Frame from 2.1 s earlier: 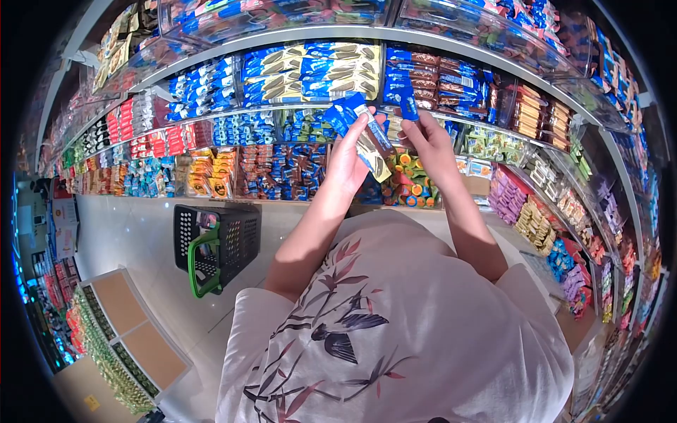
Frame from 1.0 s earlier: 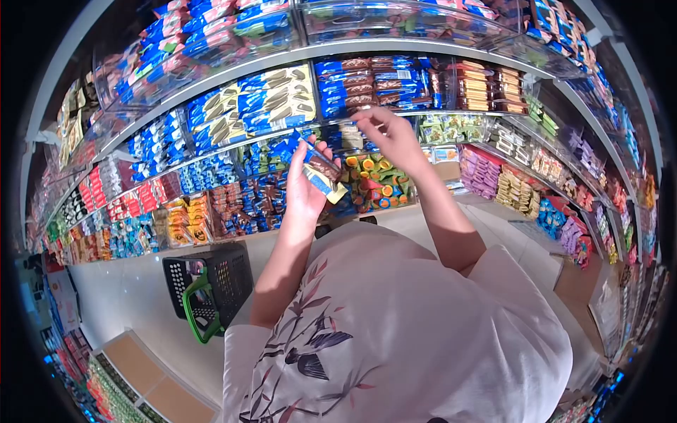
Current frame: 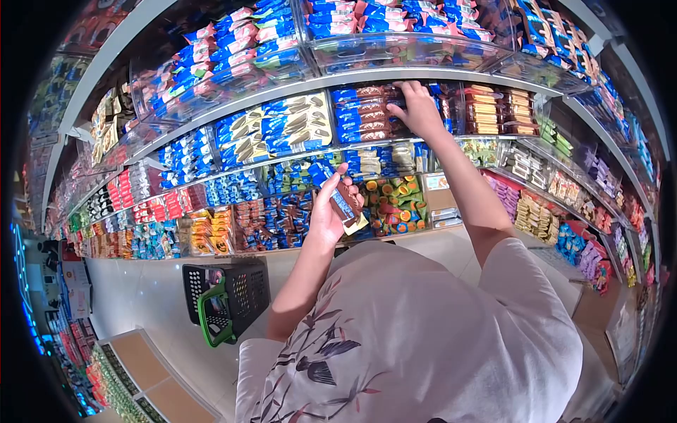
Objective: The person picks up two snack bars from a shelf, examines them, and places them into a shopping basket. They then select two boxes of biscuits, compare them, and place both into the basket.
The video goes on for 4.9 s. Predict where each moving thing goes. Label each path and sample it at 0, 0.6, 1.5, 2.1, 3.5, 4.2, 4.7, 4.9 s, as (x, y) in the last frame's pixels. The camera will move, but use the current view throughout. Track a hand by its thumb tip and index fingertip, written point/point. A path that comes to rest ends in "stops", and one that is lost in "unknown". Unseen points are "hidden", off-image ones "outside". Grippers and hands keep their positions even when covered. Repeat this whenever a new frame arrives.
blue and cream wafer bars: (349, 218) (337, 226) (336, 221) (351, 225) (247, 322) (195, 346) (181, 360) (179, 353)
blue and brown wafer bar: (340, 198) (326, 209) (324, 202) (339, 207) (236, 314) (187, 345) (176, 363) (174, 352)
blue and brown wafer bar: hidden hidden (346, 166) (353, 176) (228, 307) (184, 338) (174, 358) (172, 348)
left hand: (335, 175)/(344, 166) (318, 186)/(326, 177) (316, 178)/(322, 176) (334, 182)/(344, 180) (220, 300)/(227, 295) (176, 338)/(179, 332) (170, 362)/(170, 356) (167, 349)/(169, 345)
right hand: (390, 107)/(399, 84) (353, 107)/(359, 78) (354, 162)/(342, 171) (365, 175)/(351, 177) (230, 321)/(223, 303) (149, 395)/(157, 392) (132, 373)/(139, 374) (134, 374)/(138, 378)

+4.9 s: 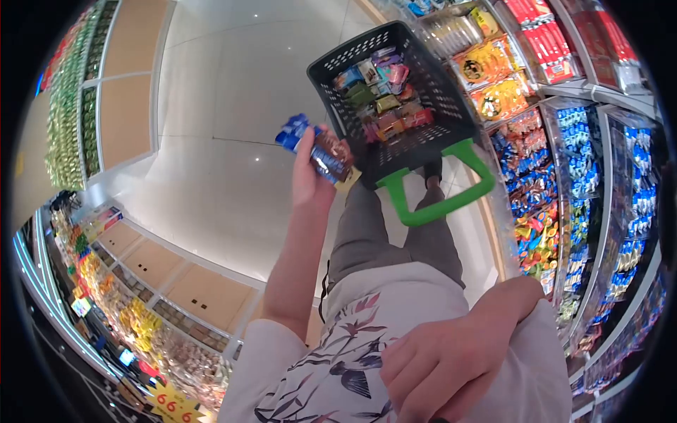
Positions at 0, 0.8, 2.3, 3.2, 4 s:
blue and cream wafer bars: (342, 178) (365, 128) (349, 85) (348, 77) hidden
blue and brown wafer bar: (320, 158) (359, 109) (347, 87) (343, 79) hidden
blue and brown wafer bar: (328, 146) (367, 107) (353, 84) (345, 77) hidden
left hand: (306, 131)/(322, 130) (372, 97)/(375, 99) (344, 80)/(349, 78) (340, 79)/(345, 80) (351, 98)/(358, 97)
right hand: outside (382, 268)/(370, 274) (452, 167)/(454, 169) stops

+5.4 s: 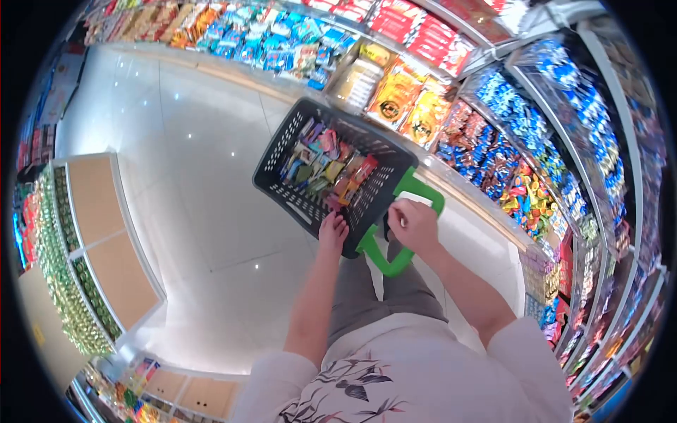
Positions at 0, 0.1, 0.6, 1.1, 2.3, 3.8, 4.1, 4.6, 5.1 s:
black shopping basket with green handle: (336, 174) (336, 174) (336, 174) (336, 174) (324, 156) stops
olive green snack packet: (304, 173) (304, 173) (304, 173) (304, 173) (303, 159) (301, 160) (297, 160) (299, 162) (308, 158)
left hand: (332, 213)/(334, 211) (333, 224)/(336, 221) (351, 228)/(355, 225) (327, 185)/(319, 189) (303, 165)/(294, 160) (302, 167)/(300, 163) (310, 172)/(304, 167) (318, 177)/(310, 169) (311, 168)/(301, 161)
right hand: (394, 211)/(397, 213) (393, 209)/(397, 211) (375, 200)/(379, 200) (380, 201)/(382, 201) (381, 200)/(384, 200) (386, 201)/(382, 192) (389, 203)/(383, 194) (379, 193)/(384, 194) (381, 191)/(384, 192)

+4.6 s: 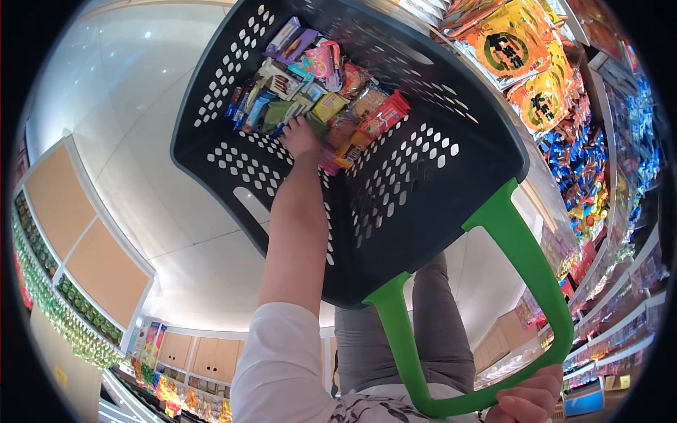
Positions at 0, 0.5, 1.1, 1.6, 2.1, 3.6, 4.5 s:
black shopping basket with green handle: (351, 143) (345, 144) (344, 142) (345, 142) (347, 141) (345, 141) (334, 142)
olive green snack packet: (280, 113) (294, 108) (290, 110) (281, 113) (281, 111) (288, 111) (283, 119)
left hand: (316, 134)/(301, 120) (302, 123)/(282, 112) (290, 125)/(277, 115) (297, 131)/(271, 130) (306, 139)/(287, 126) (281, 127)/(273, 122) (321, 159)/(310, 159)
right hand: (500, 419)/(507, 402) (504, 413)/(508, 400) (506, 414)/(511, 398) (506, 410)/(509, 400) (512, 416)/(512, 398) (510, 418)/(514, 401) (509, 400)/(510, 409)

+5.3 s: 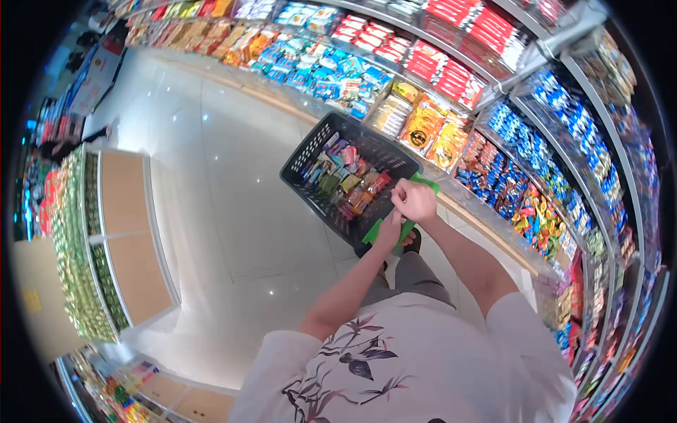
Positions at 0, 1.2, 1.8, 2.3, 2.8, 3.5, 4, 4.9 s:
black shopping basket with green handle: (349, 180) (300, 138) (273, 111) (236, 115) (210, 115) (226, 113) (228, 101) (252, 109)
olive green snack packet: (329, 183) (329, 183) (329, 183) (329, 183) (329, 183) (329, 183) (329, 183) (259, 157)
left hand: (397, 206)/(407, 215) (327, 148)/(334, 160) (281, 126)/(290, 139) (244, 129)/(253, 140) (236, 126)/(241, 122) (217, 132)/(225, 132) (257, 147)/(254, 144) (257, 152)/(255, 150)
right hand: (396, 193)/(403, 193) (320, 133)/(325, 134) (277, 113)/(282, 115) (241, 115)/(245, 116) (200, 139)/(195, 129) (233, 116)/(235, 116) (241, 123)/(238, 120) (236, 124)/(242, 121)

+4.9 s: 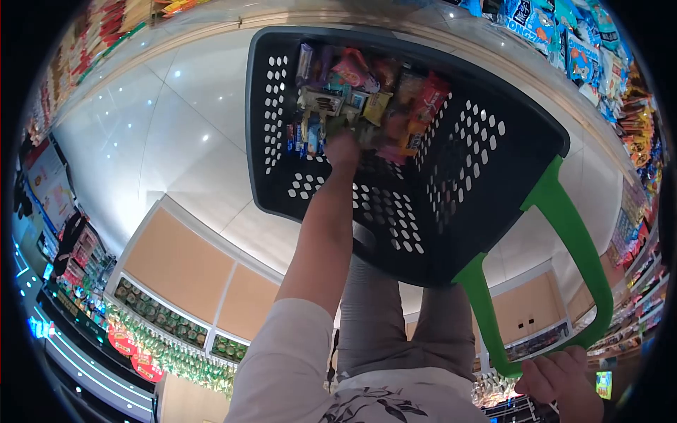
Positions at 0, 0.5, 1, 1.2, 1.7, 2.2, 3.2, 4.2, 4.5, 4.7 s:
black shopping basket with green handle: (402, 150) (406, 155) (409, 154) (410, 151) (403, 151) (399, 164) (389, 167) (385, 160) stops
olive green snack packet: (338, 125) (339, 126) (351, 120) (361, 109) (370, 104) (324, 95) (325, 97) (316, 102) stops
left hand: (355, 139)/(346, 137) (347, 144)/(333, 142) (360, 134)/(344, 130) (365, 123)/(347, 118) (378, 114)/(362, 110) (327, 100)/(326, 101) (326, 106)/(332, 100) (324, 114)/(331, 108) (336, 124)/(343, 123) (351, 127)/(349, 130)
right hand: (520, 383)/(530, 368) (519, 386)/(530, 368) (518, 387)/(529, 370) (518, 388)/(530, 373) (520, 386)/(531, 371) (522, 387)/(529, 371) (523, 382)/(529, 365) (531, 371)/(530, 365) (531, 373)/(530, 365) (519, 382)/(530, 365)

